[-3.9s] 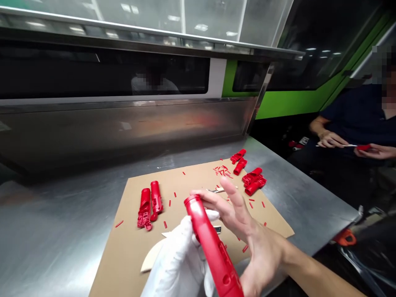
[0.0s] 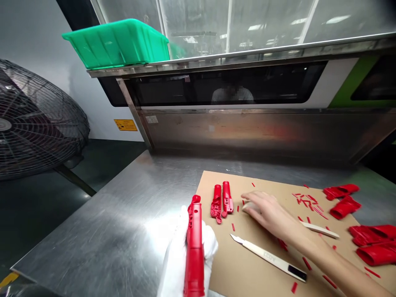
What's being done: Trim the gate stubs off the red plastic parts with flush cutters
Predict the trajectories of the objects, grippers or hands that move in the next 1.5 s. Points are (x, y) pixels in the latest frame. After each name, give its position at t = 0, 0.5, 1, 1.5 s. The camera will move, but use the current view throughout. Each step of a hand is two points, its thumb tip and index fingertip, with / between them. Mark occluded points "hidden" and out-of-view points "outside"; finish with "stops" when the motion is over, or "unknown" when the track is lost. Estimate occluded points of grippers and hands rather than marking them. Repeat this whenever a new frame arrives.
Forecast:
red plastic tube part: (194, 247) (224, 233) (226, 240) (231, 249)
white wedge-shaped pad: (246, 203) (258, 208) stops
cream-handled trimming knife: (269, 257) (269, 257) (269, 257) (262, 252)
left hand: (186, 207)/(197, 243) (218, 209)/(224, 203) (226, 223)/(238, 232) (226, 226)/(229, 218)
right hand: (247, 201)/(243, 197) (245, 273)/(226, 225) (256, 254)/(244, 229) (265, 251)/(263, 255)

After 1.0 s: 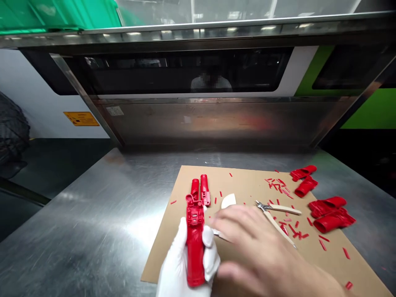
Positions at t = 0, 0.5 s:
red plastic tube part: (195, 243) (199, 253)
cream-handled trimming knife: (222, 236) (237, 242)
left hand: (195, 224)/(208, 232) (194, 229)/(199, 218)
right hand: (223, 255)/(213, 228) (239, 242)/(238, 245)

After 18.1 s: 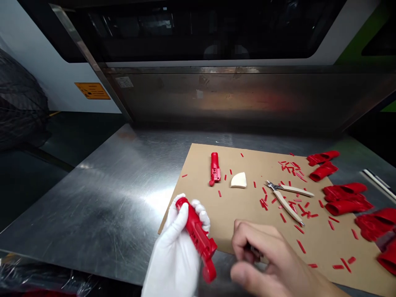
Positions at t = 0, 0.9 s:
red plastic tube part: (197, 236) (186, 258)
left hand: (189, 205)/(185, 202) (188, 236)/(198, 276)
right hand: (206, 269)/(223, 245) (200, 207)/(215, 225)

